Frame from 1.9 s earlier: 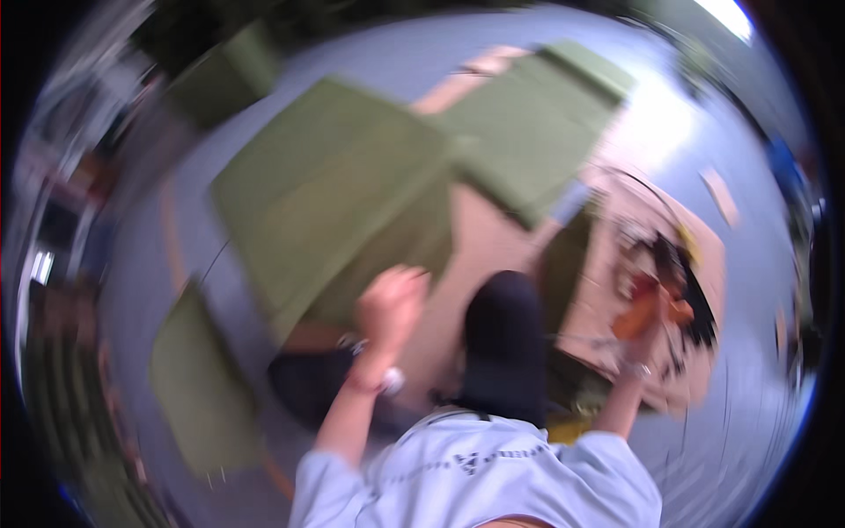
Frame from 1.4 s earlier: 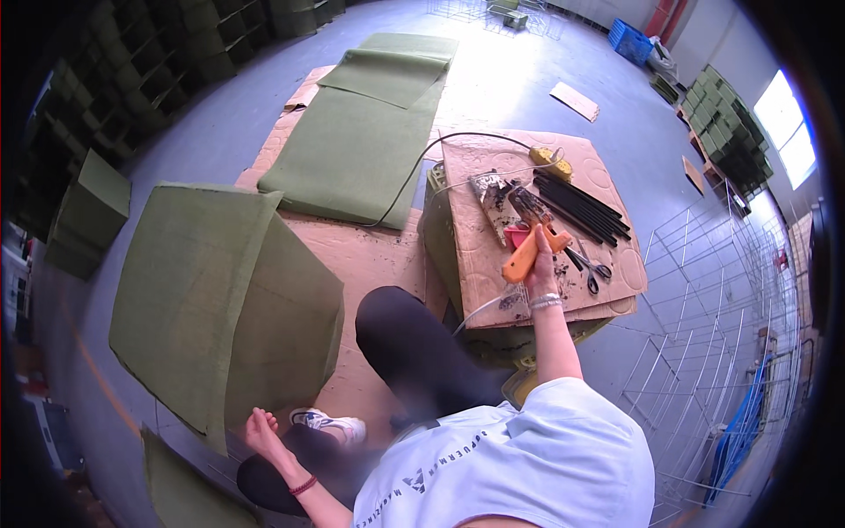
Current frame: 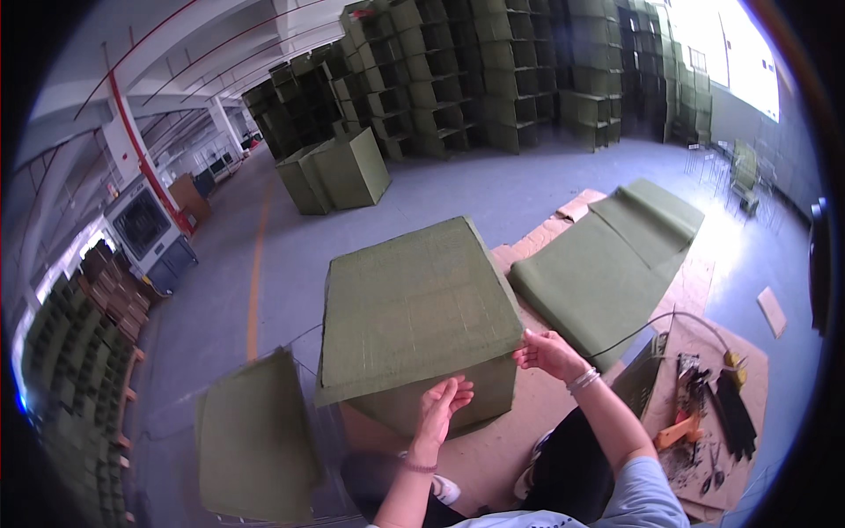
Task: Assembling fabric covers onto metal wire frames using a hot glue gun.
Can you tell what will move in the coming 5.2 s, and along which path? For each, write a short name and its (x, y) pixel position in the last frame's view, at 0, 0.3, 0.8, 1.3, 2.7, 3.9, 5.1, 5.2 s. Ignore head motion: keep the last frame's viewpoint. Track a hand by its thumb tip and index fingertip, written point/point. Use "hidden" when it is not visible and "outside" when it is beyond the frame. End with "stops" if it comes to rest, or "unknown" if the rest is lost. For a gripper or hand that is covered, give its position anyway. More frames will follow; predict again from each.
left hand: (452, 381)/(463, 380) (470, 354)/(483, 356) (480, 353)/(491, 357) (486, 351)/(494, 353) (490, 344)/(500, 353) (467, 353)/(475, 362) (432, 364)/(445, 377) (433, 363)/(444, 374)
right hand: (527, 331)/(517, 349) (525, 329)/(519, 339) (520, 338)/(515, 346) (518, 339)/(516, 350) (503, 338)/(503, 344) (490, 346)/(490, 352) (482, 346)/(482, 354) (482, 346)/(482, 352)

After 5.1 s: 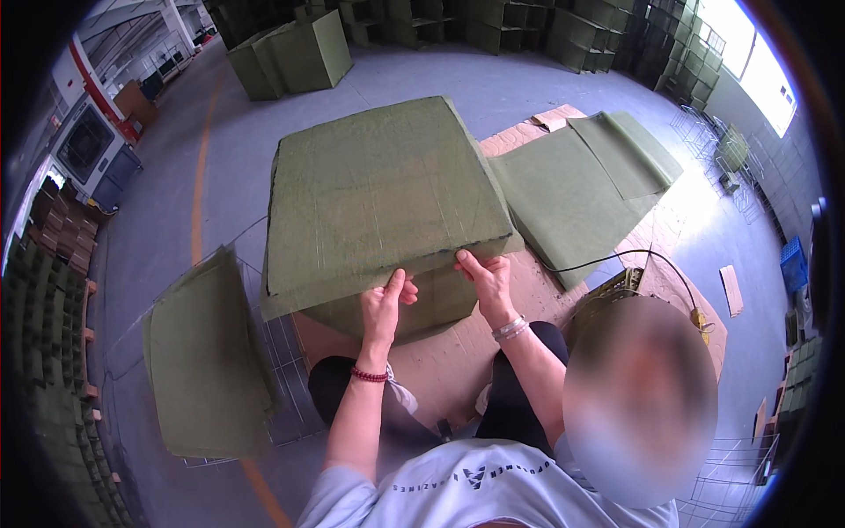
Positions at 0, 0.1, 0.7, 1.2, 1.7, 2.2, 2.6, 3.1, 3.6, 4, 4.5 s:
green fabric-covered wire box: (385, 209) (385, 208) (380, 206) (379, 207) (375, 210) (399, 202) (404, 203) (404, 204) (402, 204) (399, 203) (395, 202)
left hand: (399, 268)/(413, 283) (400, 267)/(411, 280) (404, 266)/(411, 274) (403, 268)/(409, 275) (378, 274)/(387, 279) (419, 266)/(429, 274) (427, 273)/(436, 278) (417, 275)/(429, 286) (409, 280)/(423, 291) (392, 284)/(409, 297) (380, 293)/(393, 300)
right hand: (458, 251)/(457, 260) (458, 249)/(456, 257) (432, 257)/(428, 260) (420, 261)/(420, 269) (398, 268)/(398, 276) (458, 239)/(458, 245) (446, 257)/(444, 264) (434, 265)/(434, 271) (431, 266)/(431, 274) (410, 275)/(411, 284) (392, 284)/(392, 293)

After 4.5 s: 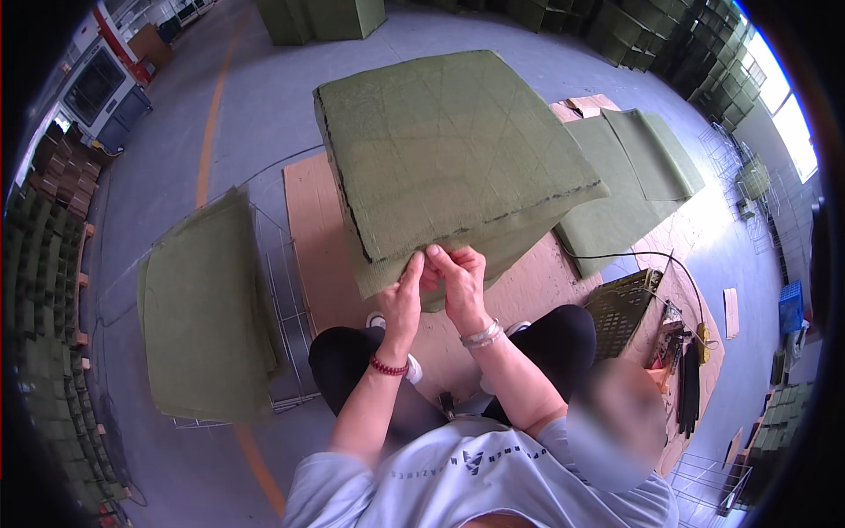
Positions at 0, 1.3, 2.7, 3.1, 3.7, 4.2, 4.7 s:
green fabric-covered wire box: (446, 162) (448, 169) (467, 171) (489, 173) (480, 173) (457, 179) (449, 181)
left hand: (417, 257)/(428, 267) (391, 267)/(401, 278) (430, 284)/(423, 277) (506, 309)/(502, 298) (342, 105)/(335, 124) (290, 155)/(295, 168) (320, 135)/(327, 149)
right hand: (431, 249)/(429, 259) (410, 262)/(409, 274) (513, 225)/(506, 236) (572, 220)/(560, 218) (571, 224)/(559, 223) (567, 199)/(558, 207) (566, 209)/(549, 215)

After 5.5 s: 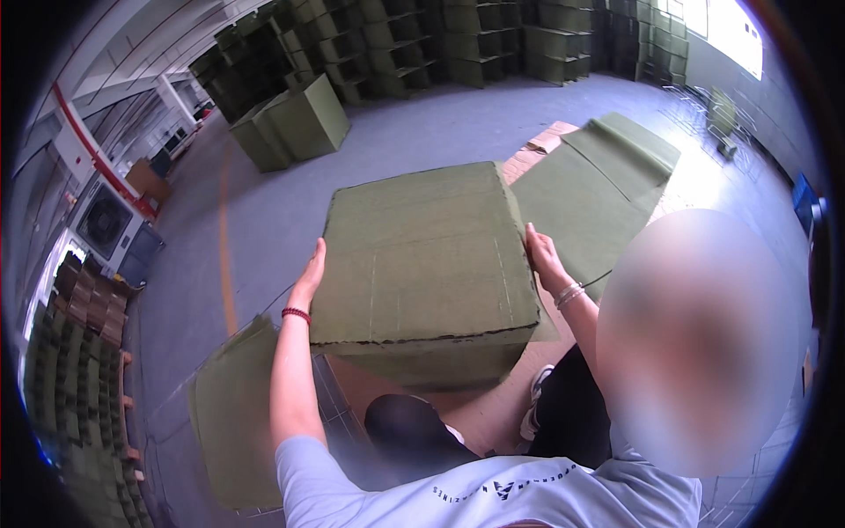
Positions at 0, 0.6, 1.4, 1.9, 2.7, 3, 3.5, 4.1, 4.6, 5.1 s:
green fabric-covered wire box: (422, 267) (420, 273) (419, 276) (420, 277) (441, 269) (438, 270) (430, 272) (425, 274) stops
right hand: (524, 225)/(513, 244) (513, 212)/(499, 225) (499, 193)/(492, 206) (499, 176)/(491, 186) (504, 157)/(530, 146) (482, 180)/(509, 173) (499, 260)/(522, 228) (517, 291)/(538, 262) (481, 188)/(516, 165) (464, 165)/(496, 152)

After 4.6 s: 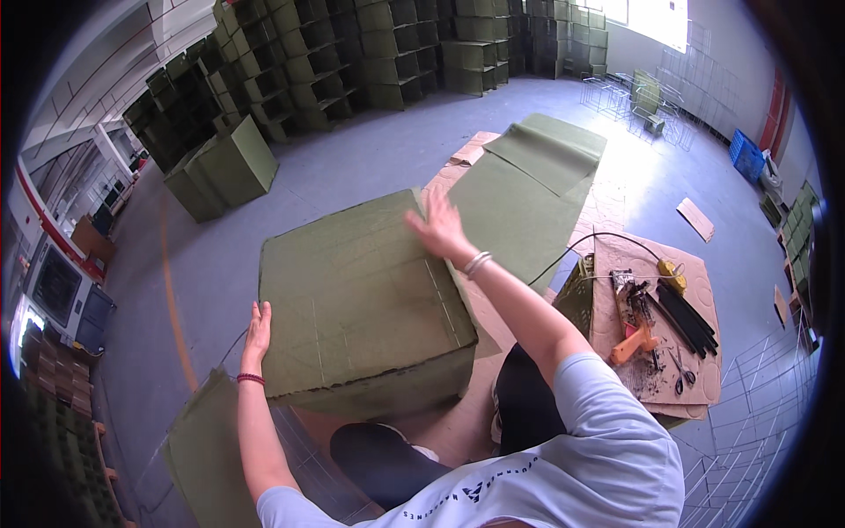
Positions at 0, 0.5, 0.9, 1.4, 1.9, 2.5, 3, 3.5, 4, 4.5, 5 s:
orange hot glue gun: (639, 330) (639, 330) (639, 330) (639, 330) (639, 330) (638, 327) (616, 323) (529, 338) (507, 290) (486, 249) (467, 211)
right hand: (403, 217)/(435, 187) (385, 195)/(417, 177) (422, 250)/(444, 214) (510, 302)/(520, 272) (630, 347)/(629, 359) (622, 335)/(630, 348) (613, 357)/(617, 343) (541, 376)/(545, 361) (524, 328)/(534, 317) (502, 286)/(512, 277) (479, 244)/(490, 240)

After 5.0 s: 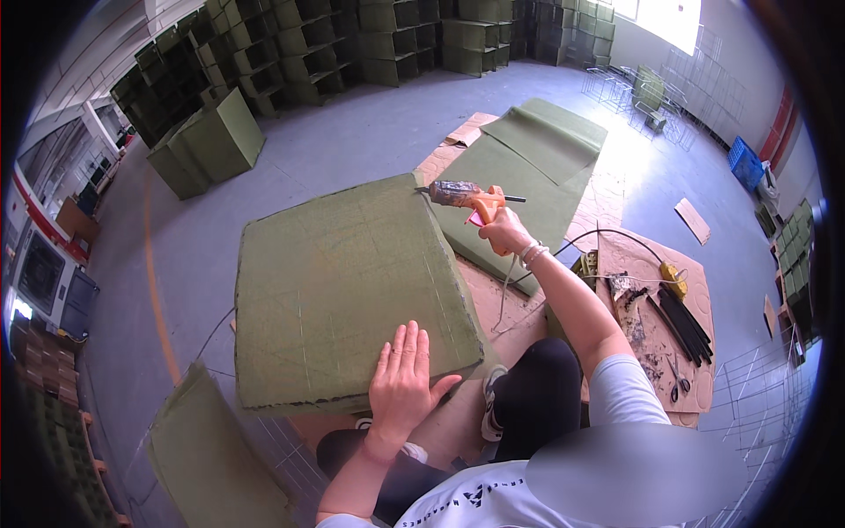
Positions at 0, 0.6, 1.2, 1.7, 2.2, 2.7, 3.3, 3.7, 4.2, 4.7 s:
orange hot glue gun: (474, 199) (466, 190) (510, 273) (535, 339) (502, 252) (460, 180) (466, 175) (493, 179) (508, 268) (545, 344)
right hand: (481, 234)/(492, 229) (476, 220)/(485, 216) (523, 304)/(534, 293) (550, 369)/(554, 348) (515, 287)/(526, 279) (468, 211)/(478, 206) (476, 204)/(486, 200) (488, 207)/(501, 189) (519, 301)/(527, 290) (562, 361)/(563, 339)

